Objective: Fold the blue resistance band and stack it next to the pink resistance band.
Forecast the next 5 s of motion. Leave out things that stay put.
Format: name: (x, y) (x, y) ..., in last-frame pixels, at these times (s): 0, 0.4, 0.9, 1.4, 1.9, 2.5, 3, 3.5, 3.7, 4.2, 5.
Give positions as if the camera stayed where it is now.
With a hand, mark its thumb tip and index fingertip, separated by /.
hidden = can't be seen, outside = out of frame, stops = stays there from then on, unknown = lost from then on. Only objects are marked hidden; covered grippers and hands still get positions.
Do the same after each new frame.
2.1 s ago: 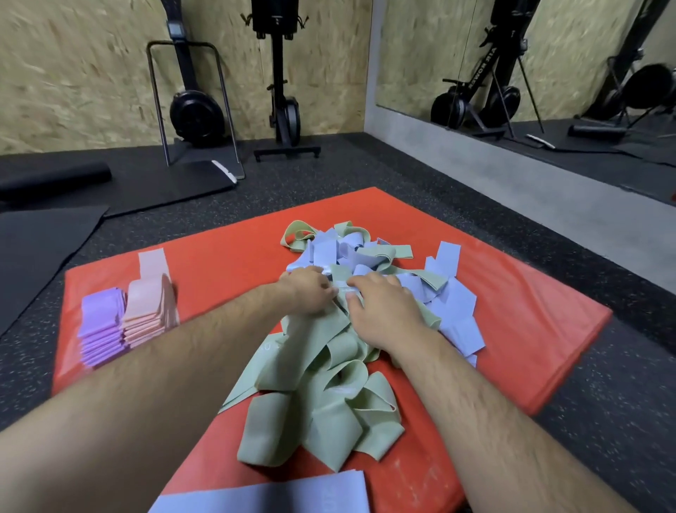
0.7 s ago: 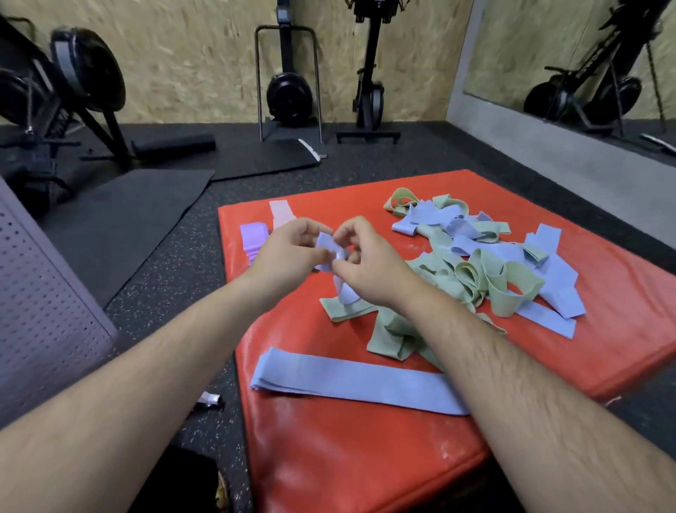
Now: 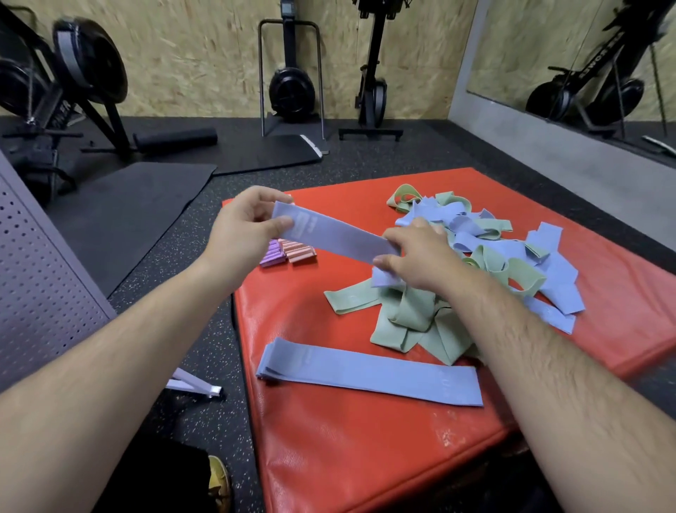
blue resistance band: (343, 239) (358, 263) (371, 351) (365, 367) stops
blue resistance band: hidden hidden hidden hidden hidden (450, 203) (434, 203) (435, 199) (426, 214) (405, 238) (383, 228)
left hand: (287, 223)/(288, 205) (269, 254)/(269, 238) (278, 337)/(280, 325) (280, 350)/(287, 339) (307, 334)/(309, 334) (423, 242)/(423, 239) (421, 225)/(423, 222) (415, 216)/(402, 218) (406, 213)/(394, 223) (368, 239)/(397, 227) (356, 198)/(351, 210)
right hand: (376, 255)/(391, 259) (450, 273)/(470, 288) (471, 367)/(465, 349) (466, 388)/(460, 379) (456, 357)/(455, 362) (453, 244)/(448, 240) (442, 238)/(441, 229) (444, 234)/(446, 229) (438, 235)/(438, 232) (405, 254)/(405, 228) (383, 233)/(390, 235)

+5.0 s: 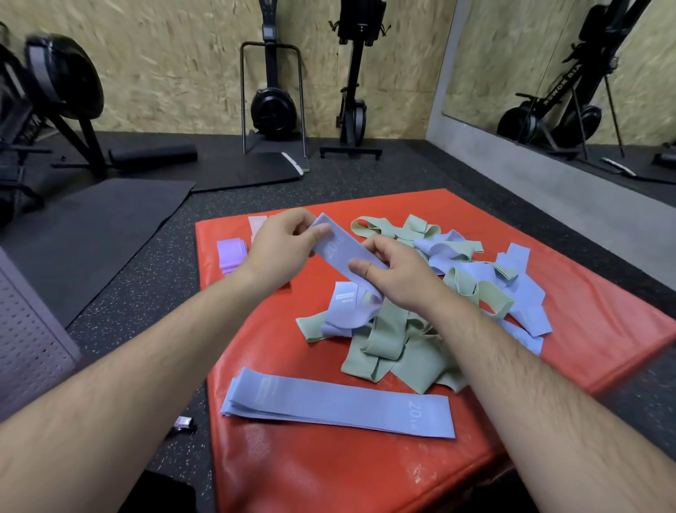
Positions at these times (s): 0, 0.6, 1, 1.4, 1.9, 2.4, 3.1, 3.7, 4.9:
blue resistance band: (351, 257) (344, 292) (347, 365) (340, 401) (343, 408) stops
blue resistance band: (346, 307) (346, 307) (346, 307) (346, 307) (346, 307) (346, 307) (350, 306) (361, 301) (350, 288)
left hand: (324, 227)/(319, 239) (253, 250)/(254, 256) (250, 342)/(238, 342) (249, 376)/(237, 365) (289, 422)/(295, 383) (307, 416)/(311, 379) (343, 320)/(330, 320) (349, 284)/(339, 262) (297, 251)/(289, 246)
right hand: (352, 262)/(359, 263) (414, 311)/(422, 310) (444, 373)/(443, 371) (431, 409)/(431, 396) (412, 438)/(415, 400) (396, 407)/(402, 379) (357, 321)/(363, 329) (368, 303)/(366, 284) (373, 323)/(396, 319)

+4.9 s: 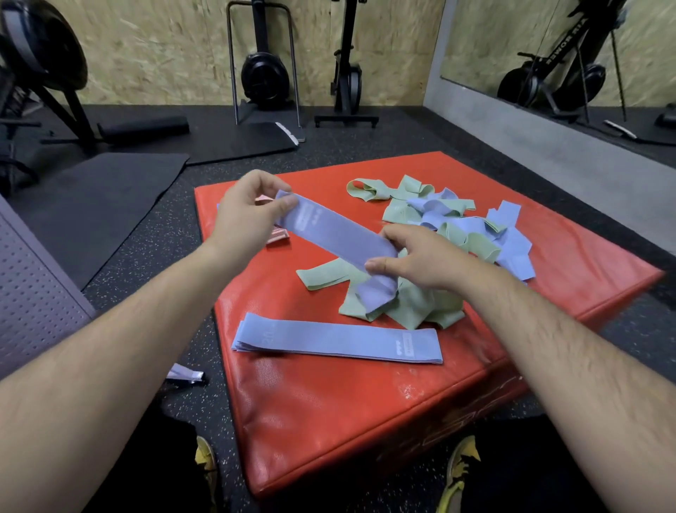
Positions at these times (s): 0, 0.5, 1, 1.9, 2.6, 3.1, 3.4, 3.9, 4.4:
blue resistance band: (346, 239) (342, 253) (342, 307) (339, 331) (339, 342) stops
blue resistance band: (515, 253) (515, 253) (515, 253) (515, 253) (515, 253) (515, 253) (518, 244) (493, 217) (371, 232)
left hand: (295, 198)/(288, 193) (259, 223)/(251, 219) (261, 292)/(255, 283) (261, 326)/(259, 323) (428, 280)/(422, 273) (503, 280)/(499, 268) (506, 273)/(499, 268) (503, 181)/(498, 161) (330, 196)/(343, 183)
right hand: (367, 263)/(388, 260) (425, 269)/(425, 272) (438, 323)/(432, 312) (424, 346)/(418, 340) (446, 283)/(447, 287) (509, 290)/(500, 281) (522, 268)/(513, 262) (507, 190)/(489, 170) (378, 194)/(366, 171)

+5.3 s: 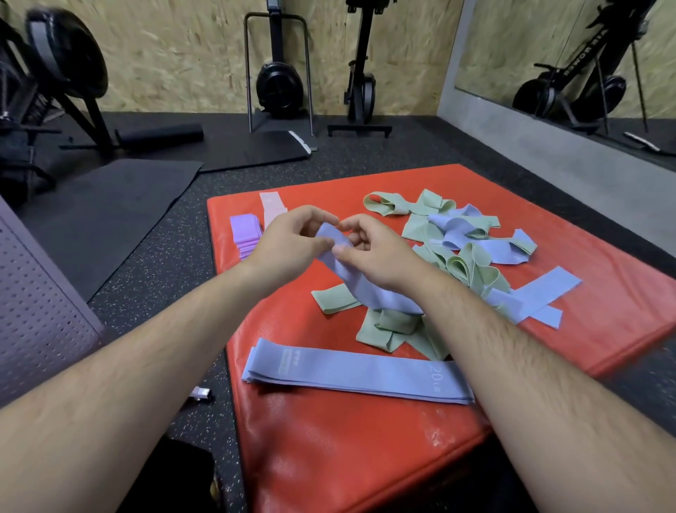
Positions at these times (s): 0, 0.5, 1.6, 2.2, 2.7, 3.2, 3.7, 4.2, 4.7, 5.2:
blue resistance band: (361, 282) (350, 249) (358, 344) (353, 352) (376, 374) stops
blue resistance band: (533, 294) (533, 294) (533, 294) (533, 294) (533, 294) (533, 294) (537, 300) (530, 273) (512, 237) (387, 258)
left hand: (328, 242)/(336, 223) (293, 233)/(298, 215) (270, 351)/(269, 335) (267, 359)/(273, 344) (434, 307)/(434, 306) (531, 300)/(532, 288) (535, 296)/(516, 279) (533, 264)/(527, 254) (565, 214)/(546, 193) (349, 239)/(350, 245)
right hand: (335, 247)/(337, 232) (386, 270)/(404, 268) (456, 372)/(456, 359) (445, 379)/(443, 373) (466, 326)/(472, 328) (562, 314)/(553, 301) (532, 299)/(534, 301) (551, 285)/(553, 271) (541, 211)/(539, 203) (389, 254)/(397, 250)

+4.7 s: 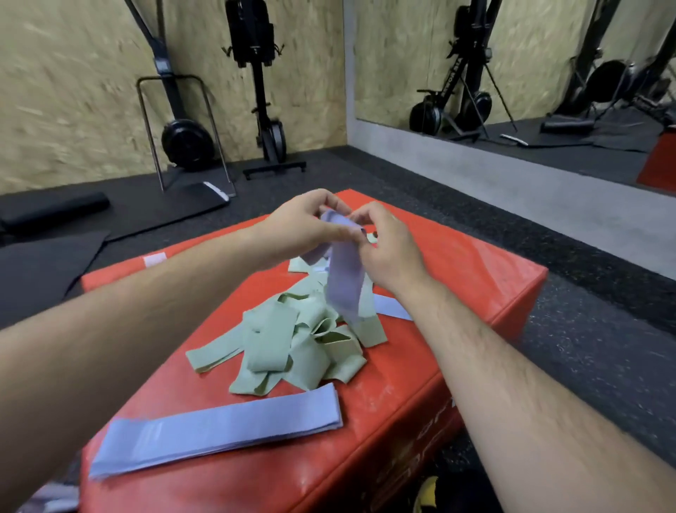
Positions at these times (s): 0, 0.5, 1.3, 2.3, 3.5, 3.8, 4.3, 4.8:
blue resistance band: (343, 259) (220, 309) (220, 376) (231, 418) (238, 422) stops
blue resistance band: (390, 307) (390, 307) (390, 307) (390, 307) (402, 309) (399, 299) (353, 247) (273, 244)
left hand: (360, 234)/(347, 217) (167, 301)/(167, 307) (116, 394)/(112, 396) (129, 435)/(117, 431) (391, 307)/(387, 298) (392, 307)/(390, 294) (343, 250)/(353, 223) (235, 224)/(229, 228)
right hand: (356, 232)/(353, 226) (212, 305)/(220, 300) (306, 362)/(301, 353) (317, 406)/(314, 401) (417, 315)/(419, 303) (411, 303)/(412, 304) (356, 248)/(350, 245) (284, 252)/(287, 261)

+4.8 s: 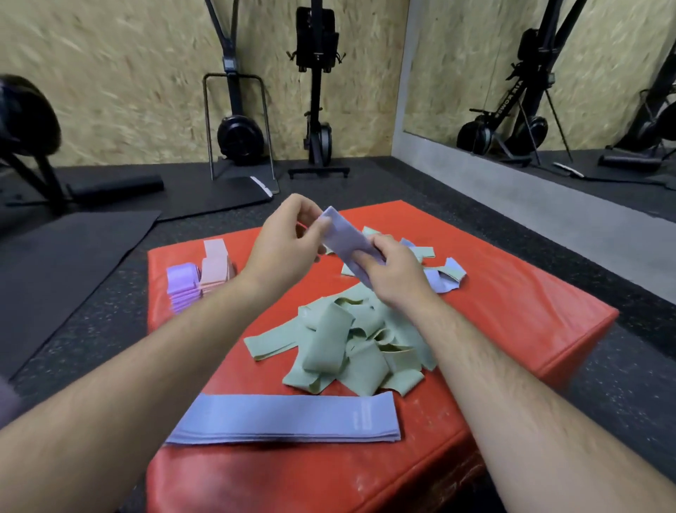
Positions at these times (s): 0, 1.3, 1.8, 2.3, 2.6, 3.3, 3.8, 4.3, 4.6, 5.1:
blue resistance band: (352, 245) (283, 328) (291, 391) (287, 406) (288, 406) (308, 422) stops
blue resistance band: (390, 258) (390, 258) (390, 258) (390, 258) (390, 258) (390, 258) (390, 258) (400, 261) (396, 230) (337, 210)
blue resistance band: (439, 279) (439, 279) (439, 279) (439, 279) (439, 279) (439, 279) (439, 279) (421, 277) (414, 245) (379, 201)
left hand: (326, 221)/(320, 224) (182, 316)/(174, 327) (190, 384)/(181, 379) (192, 401)/(187, 394) (192, 409)/(189, 407) (331, 324)/(329, 322) (396, 267)/(399, 261) (389, 260)/(389, 266) (378, 215)/(381, 222) (336, 152)/(358, 146)
right hand: (360, 255)/(363, 264) (375, 332)/(368, 329) (385, 393)/(376, 380) (372, 414)/(369, 406) (370, 414)/(368, 406) (351, 328)/(357, 335) (415, 290)/(410, 282) (428, 293)/(427, 286) (438, 252)/(425, 245) (416, 169)/(401, 146)

